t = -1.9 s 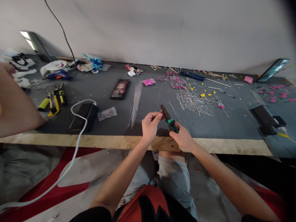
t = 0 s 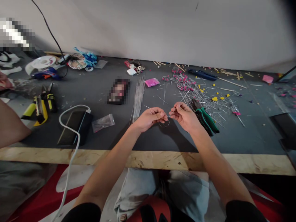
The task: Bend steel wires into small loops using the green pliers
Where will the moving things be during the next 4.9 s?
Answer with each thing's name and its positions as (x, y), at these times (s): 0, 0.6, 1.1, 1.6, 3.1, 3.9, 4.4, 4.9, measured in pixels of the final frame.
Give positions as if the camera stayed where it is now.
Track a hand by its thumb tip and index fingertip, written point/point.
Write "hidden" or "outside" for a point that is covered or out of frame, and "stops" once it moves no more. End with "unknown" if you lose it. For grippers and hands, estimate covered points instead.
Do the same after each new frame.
curved steel wire loop: (165, 121) (165, 120) (165, 120) (168, 116) (168, 110) (172, 108) stops
left hand: (165, 115)/(165, 117) (168, 114)/(169, 115) (164, 112)/(163, 112) (168, 119)/(167, 116) (162, 109)/(163, 111) (210, 199)/(192, 174) unknown
right hand: (176, 106)/(175, 107) (177, 102)/(177, 104) (169, 110)/(167, 109) (170, 112)/(169, 111) (176, 109)/(174, 110) (177, 108)/(175, 108) stops

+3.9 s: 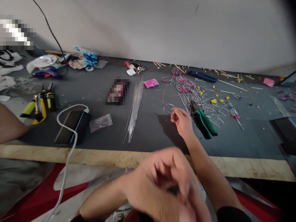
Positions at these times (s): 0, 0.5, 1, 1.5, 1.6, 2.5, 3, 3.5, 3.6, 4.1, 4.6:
right hand: (175, 110)/(173, 110) (175, 110)/(173, 110) (175, 110)/(173, 109) (175, 110)/(172, 110) (175, 111)/(172, 110) (171, 113)/(170, 113) (171, 112)/(169, 113) (169, 113)/(168, 113) (169, 114)/(168, 114) stops

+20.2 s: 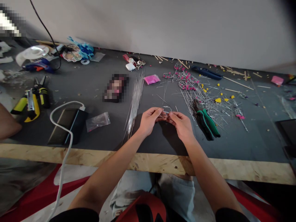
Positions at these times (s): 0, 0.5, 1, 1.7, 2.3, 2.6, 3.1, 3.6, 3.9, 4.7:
curved steel wire loop: (166, 112) (166, 111) (166, 112) (166, 112) (166, 112) (167, 112) (166, 114) (166, 117) (166, 117) (166, 120)
left hand: (162, 109)/(163, 111) (161, 109)/(162, 111) (162, 109)/(163, 111) (162, 109)/(163, 111) (162, 109)/(164, 112) (163, 109)/(165, 112) (163, 110)/(164, 114) (164, 113)/(164, 116) stops
right hand: (170, 113)/(169, 113) (170, 114)/(169, 114) (170, 114)/(170, 115) (170, 114)/(170, 114) (170, 114)/(168, 112) (170, 114)/(169, 113) (168, 117)/(168, 118) (167, 119)/(167, 120) (166, 121)/(166, 121) (166, 121)/(166, 123)

